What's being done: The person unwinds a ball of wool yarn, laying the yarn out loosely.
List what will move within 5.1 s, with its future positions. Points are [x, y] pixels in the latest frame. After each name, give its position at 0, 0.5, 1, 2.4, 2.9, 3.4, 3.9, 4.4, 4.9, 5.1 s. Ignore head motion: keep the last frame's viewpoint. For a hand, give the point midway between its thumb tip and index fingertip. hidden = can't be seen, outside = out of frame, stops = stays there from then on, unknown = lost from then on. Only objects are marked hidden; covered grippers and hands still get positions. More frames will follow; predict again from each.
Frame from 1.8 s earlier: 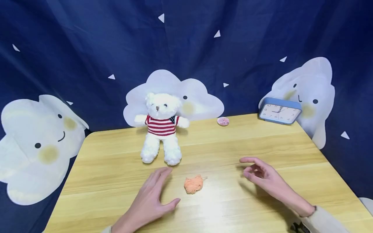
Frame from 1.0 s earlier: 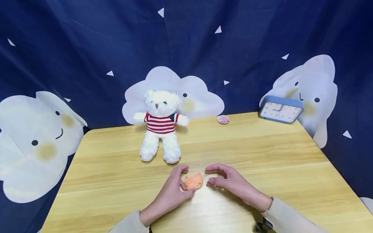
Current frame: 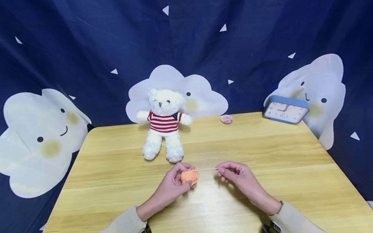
orange ball of wool yarn: [189, 176] [185, 176] [178, 172] [170, 166] [173, 168] [177, 169] stops
left hand: [189, 181] [190, 173] [182, 169] [173, 161] [178, 166] [181, 169] stops
right hand: [218, 170] [232, 165] [252, 160] [274, 160] [275, 162] [275, 164] [275, 165] [256, 160] [220, 166] [205, 170]

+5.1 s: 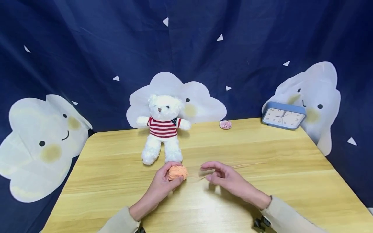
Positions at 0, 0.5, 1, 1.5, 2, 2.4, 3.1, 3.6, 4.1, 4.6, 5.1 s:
orange ball of wool yarn: [178, 173] [178, 174] [179, 175] [174, 173] [175, 174] [172, 175] [169, 178] [167, 177] [165, 171] [167, 171] [168, 169]
left hand: [182, 173] [183, 174] [182, 174] [177, 173] [176, 173] [174, 174] [172, 175] [174, 171] [170, 168] [172, 168] [173, 166]
right hand: [203, 174] [194, 181] [212, 172] [234, 166] [250, 161] [254, 158] [262, 157] [270, 156] [271, 160] [266, 162] [264, 159]

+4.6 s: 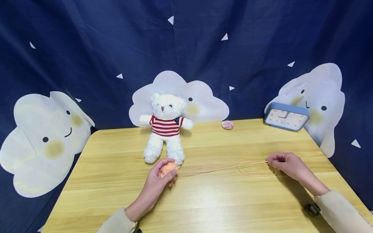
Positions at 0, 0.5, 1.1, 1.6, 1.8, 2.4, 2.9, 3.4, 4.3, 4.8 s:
orange ball of wool yarn: [169, 170] [171, 168] [173, 168] [174, 168] [174, 167] [172, 168] [168, 168] [167, 170] [163, 169] [161, 169]
left hand: [174, 167] [175, 165] [177, 164] [178, 163] [178, 163] [176, 162] [174, 162] [172, 164] [167, 162] [165, 161]
right hand: [268, 163] [266, 160] [231, 161] [200, 170] [193, 172] [195, 175] [213, 168] [235, 159] [268, 156] [273, 158]

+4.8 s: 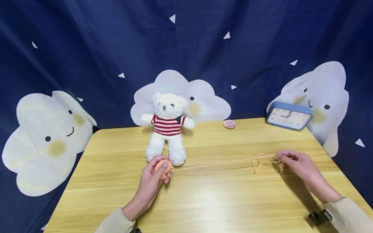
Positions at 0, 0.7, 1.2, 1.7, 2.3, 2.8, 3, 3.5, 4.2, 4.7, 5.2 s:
right hand: [276, 157] [279, 163] [276, 162] [267, 153] [223, 157] [194, 172] [194, 175] [212, 156] [247, 144] [269, 144] [275, 154]

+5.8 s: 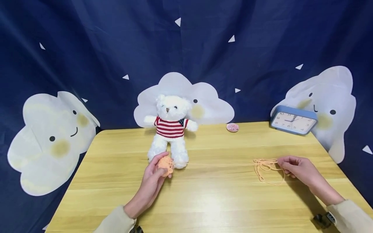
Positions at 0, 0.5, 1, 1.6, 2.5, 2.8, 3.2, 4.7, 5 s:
right hand: [279, 164] [277, 164] [270, 157] [226, 164] [196, 176] [211, 169] [228, 164] [277, 158] [278, 163]

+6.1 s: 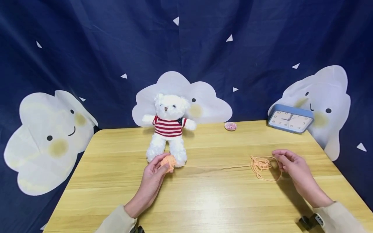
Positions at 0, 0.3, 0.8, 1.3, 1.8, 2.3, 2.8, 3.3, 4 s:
right hand: [273, 155] [252, 156] [218, 163] [199, 168] [204, 168] [221, 161] [235, 159] [253, 154] [272, 153]

